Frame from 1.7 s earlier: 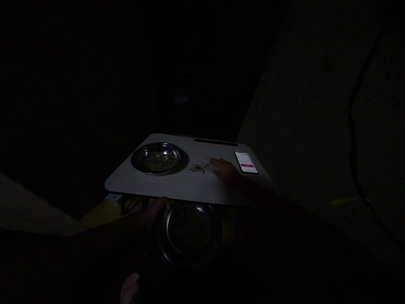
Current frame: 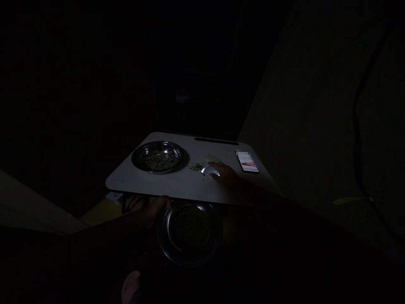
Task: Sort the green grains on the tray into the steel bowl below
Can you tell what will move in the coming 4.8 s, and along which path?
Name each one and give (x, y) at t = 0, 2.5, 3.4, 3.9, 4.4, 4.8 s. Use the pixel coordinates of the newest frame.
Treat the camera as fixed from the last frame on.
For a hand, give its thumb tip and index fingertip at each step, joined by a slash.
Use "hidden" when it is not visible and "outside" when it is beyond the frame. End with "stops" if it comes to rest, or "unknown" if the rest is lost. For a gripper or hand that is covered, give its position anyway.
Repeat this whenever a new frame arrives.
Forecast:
small pale scraper card: (209, 171) (214, 170) (213, 169) (213, 169) (211, 171) (195, 190)
right hand: (212, 174)/(209, 163) (216, 174)/(217, 164) (216, 174)/(215, 163) (216, 173)/(216, 162) (214, 176)/(213, 164) (199, 195)/(193, 180)

